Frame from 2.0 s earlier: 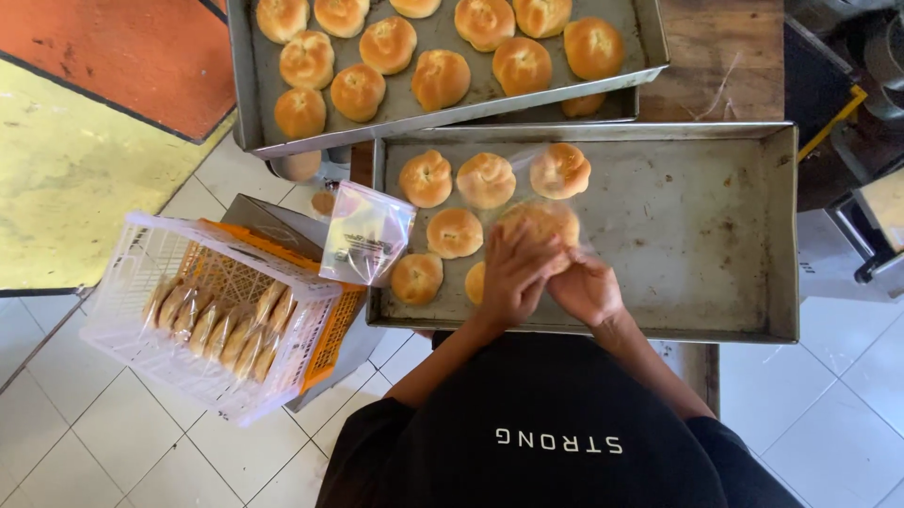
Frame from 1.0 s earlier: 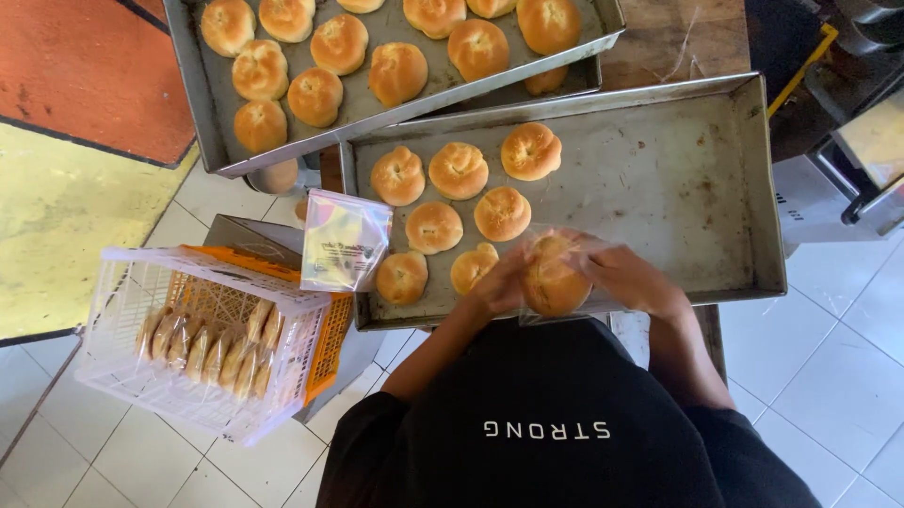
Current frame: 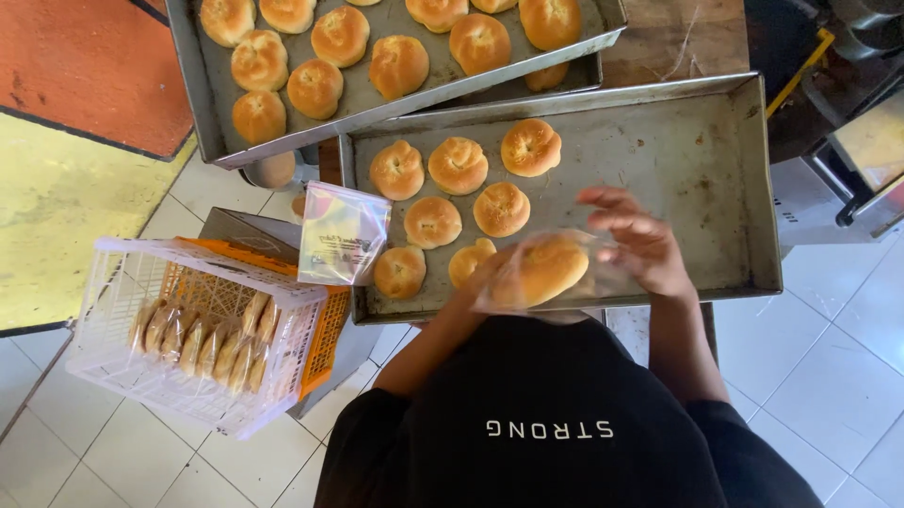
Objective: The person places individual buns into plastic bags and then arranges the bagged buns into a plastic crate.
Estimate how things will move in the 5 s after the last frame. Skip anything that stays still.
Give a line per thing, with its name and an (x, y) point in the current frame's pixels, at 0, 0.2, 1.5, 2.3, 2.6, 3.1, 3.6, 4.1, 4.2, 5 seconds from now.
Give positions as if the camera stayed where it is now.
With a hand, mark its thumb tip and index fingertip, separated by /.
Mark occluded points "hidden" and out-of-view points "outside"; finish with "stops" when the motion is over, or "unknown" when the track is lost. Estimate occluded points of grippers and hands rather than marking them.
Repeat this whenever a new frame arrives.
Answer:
round golden bun: (545, 271) (549, 290) (543, 271) (552, 270) (555, 285) (539, 291) (539, 301) (534, 302) (526, 309) (314, 401)
clear plastic bag: (548, 274) (551, 279) (549, 250) (556, 260) (560, 267) (544, 267) (539, 278) (534, 294) (525, 300) (310, 394)
left hand: (541, 272)/(562, 223) (547, 290)/(576, 233) (493, 226)/(509, 213) (541, 256)/(547, 219) (509, 246)/(515, 207) (476, 239)/(483, 203) (481, 244)/(491, 209) (461, 253)/(476, 217) (455, 256)/(474, 230) (272, 361)/(274, 371)
right hand: (606, 247)/(601, 222) (597, 276)/(587, 257) (588, 227)/(599, 211) (570, 211)/(570, 209) (735, 160)/(720, 170) (789, 219)/(752, 201) (602, 267)/(611, 247) (602, 266)/(601, 248) (601, 271)/(596, 257) (401, 337)/(392, 343)

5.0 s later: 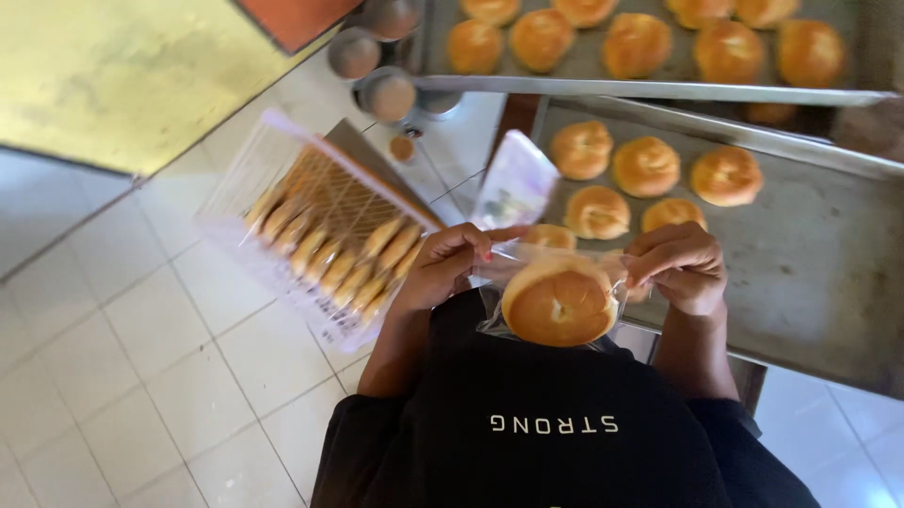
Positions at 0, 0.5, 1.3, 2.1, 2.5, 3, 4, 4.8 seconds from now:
round golden bun: (558, 302) (358, 253) (353, 237) (344, 233) stops
clear plastic bag: (555, 294) (355, 253) (353, 237) (344, 233) stops
white plastic crate: (322, 230) (322, 230) (322, 230) (351, 240) (329, 235) (329, 242) (298, 233) (298, 233)
left hand: (482, 248)/(483, 258) (365, 267)/(343, 268) (374, 261)/(376, 241) (317, 271)/(308, 262) (306, 287)/(287, 287) (302, 291)/(279, 290) (407, 247)/(380, 218) (509, 183)/(496, 164)
right hand: (645, 276)/(633, 279) (433, 238)/(424, 228) (410, 174)/(401, 178) (395, 167)/(409, 170) (384, 177)/(394, 175) (381, 183)/(388, 178) (390, 173)/(392, 156) (562, 171)/(563, 148)

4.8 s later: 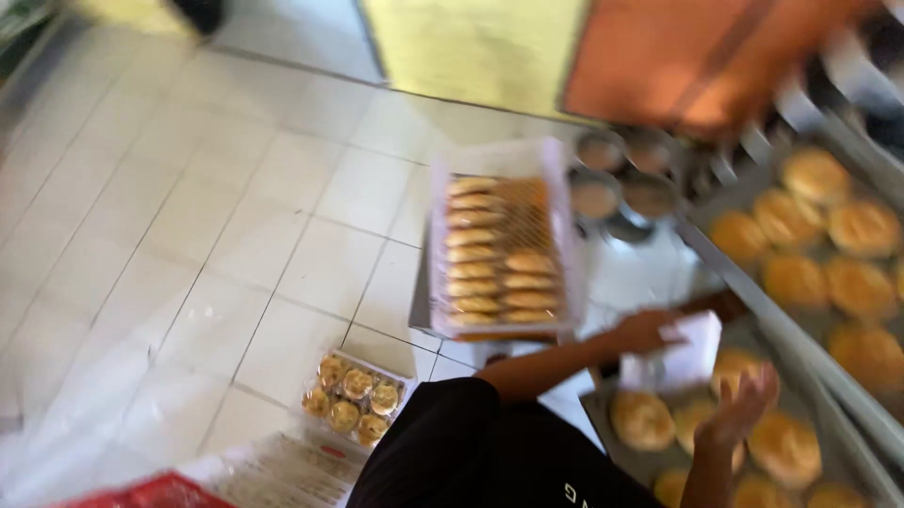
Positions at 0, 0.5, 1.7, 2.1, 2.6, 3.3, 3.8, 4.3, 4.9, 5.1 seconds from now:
round golden bun: hidden (879, 498) (879, 498) (879, 498) (879, 498) (879, 498) outside outside outside outside
clear plastic bag: hidden hidden (699, 312) (739, 458) (741, 460) (749, 444) (775, 439) (792, 460) (839, 502) (846, 502)
left hand: (685, 344)/(683, 321) (666, 323)/(664, 312) (706, 301)/(707, 289) (710, 447)/(728, 426) (723, 439)/(715, 443) (739, 440)/(743, 437) (762, 446)/(770, 444) (791, 461)/(808, 454) (835, 497)/(863, 494) (829, 500)/(868, 500)
right hand: (762, 386)/(768, 369) outside (733, 489)/(736, 484) (730, 487)/(739, 453) (724, 482)/(757, 465) outside (871, 460)/(873, 460) outside outside outside

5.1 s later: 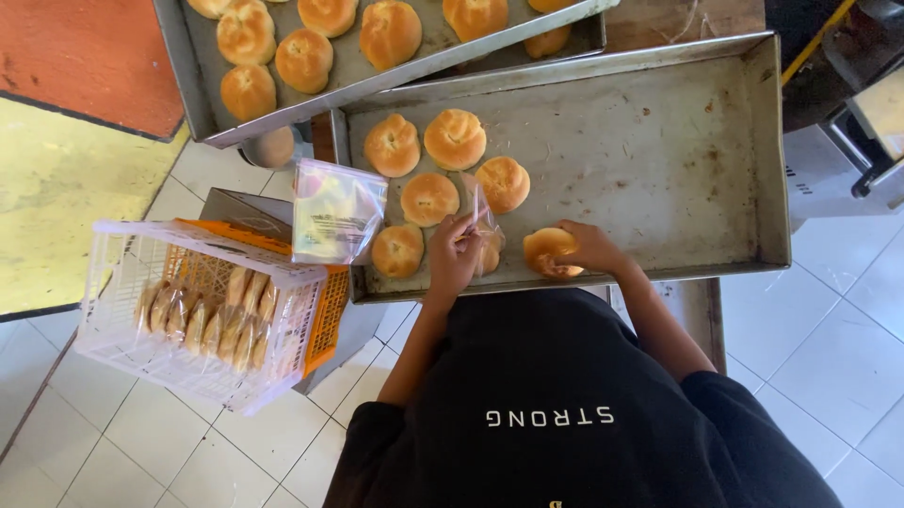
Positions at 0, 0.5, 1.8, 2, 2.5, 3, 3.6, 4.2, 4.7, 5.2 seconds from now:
round golden bun: (552, 253) (540, 226) (533, 203) (540, 207) (527, 254) (537, 256) (531, 287) (507, 275) (519, 279) (535, 304)
clear plastic bag: (480, 223) (494, 192) (526, 168) (547, 184) (557, 248) (550, 250) (539, 252) (531, 239) (532, 248) (539, 278)
left hand: (477, 234)/(481, 207) (488, 224)/(498, 192) (557, 253)/(567, 224) (552, 275)/(537, 227) (520, 254)/(523, 193) (509, 235)/(538, 223) (552, 257)/(596, 299) (465, 236)/(482, 225) (475, 235)/(483, 202) (529, 266)/(533, 222)
right hand: (553, 262)/(550, 230) (558, 246)/(543, 203) (558, 231)/(555, 196) (569, 239)/(566, 194) (570, 259)/(548, 206) (589, 279)/(586, 229) (575, 252)/(571, 248) (576, 239)/(573, 239) (579, 230)/(590, 211) (541, 236)/(542, 223)

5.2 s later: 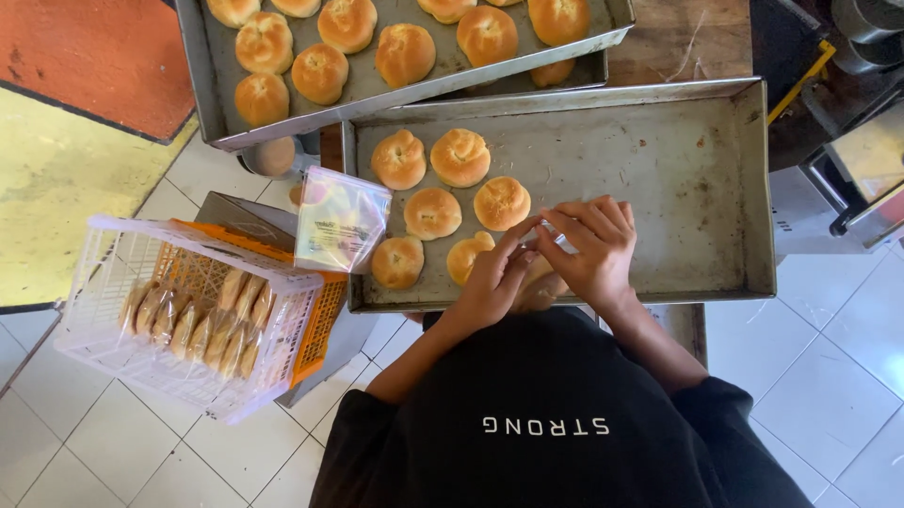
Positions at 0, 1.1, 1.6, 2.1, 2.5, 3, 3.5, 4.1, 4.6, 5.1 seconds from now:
round golden bun: (538, 284) (500, 283) (422, 299) (343, 325) (293, 343) (243, 360) (238, 361) (215, 385) (173, 300) (245, 278)
clear plastic bag: (540, 268) (515, 254) (429, 289) (346, 315) (292, 335) (241, 354) (237, 356) (214, 383) (171, 298) (245, 278)
left hand: (530, 257)/(536, 215) (447, 235)/(448, 187) (372, 256)/(382, 216) (307, 282)/(326, 259) (266, 294)/(272, 298) (218, 319)/(229, 320) (251, 341)/(238, 332) (234, 388)/(217, 332) (194, 309)/(178, 298) (263, 284)/(243, 270)
right hand: (545, 227)/(547, 213) (686, 246)/(673, 219) (490, 269)/(494, 254) (422, 285)/(410, 275) (383, 300)/(357, 304) (315, 310)/(301, 317) (303, 313)/(303, 313) (302, 356)/(289, 344) (305, 283)/(298, 257) (318, 275)/(311, 252)

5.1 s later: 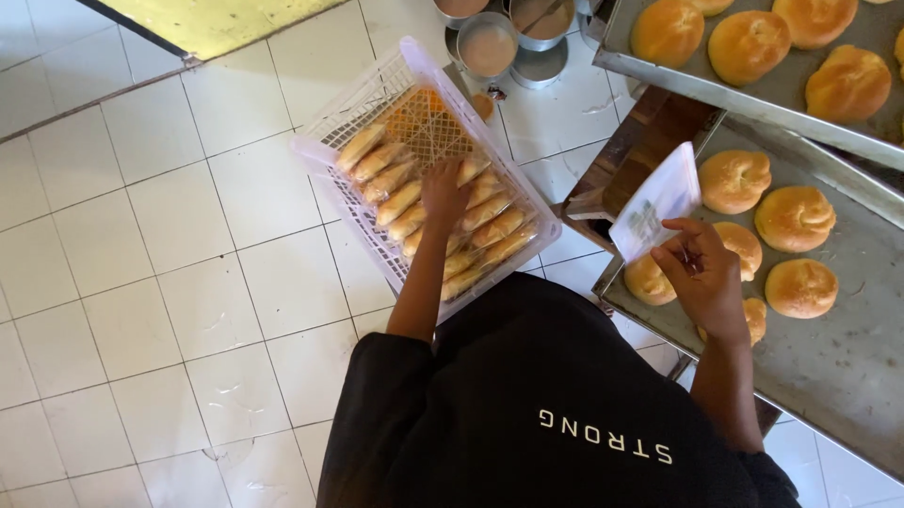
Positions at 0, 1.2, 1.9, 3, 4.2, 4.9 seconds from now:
round golden bun: (468, 169) (472, 171) (486, 181) (459, 181) stops
clear plastic bag: (468, 169) (472, 171) (486, 181) (459, 181) stops
clear plastic bag: hidden hidden hidden hidden (656, 212) (676, 210)
left hand: (470, 184)/(462, 157) (493, 204)/(478, 150) (500, 198)/(481, 151) (499, 225)/(497, 202) (642, 179)/(655, 163) (651, 181)/(653, 164)
right hand: (654, 254)/(664, 226) (584, 291)/(581, 276) (568, 292)/(559, 271) (575, 303)/(567, 284) (677, 339)/(671, 321) (723, 343)/(715, 327)

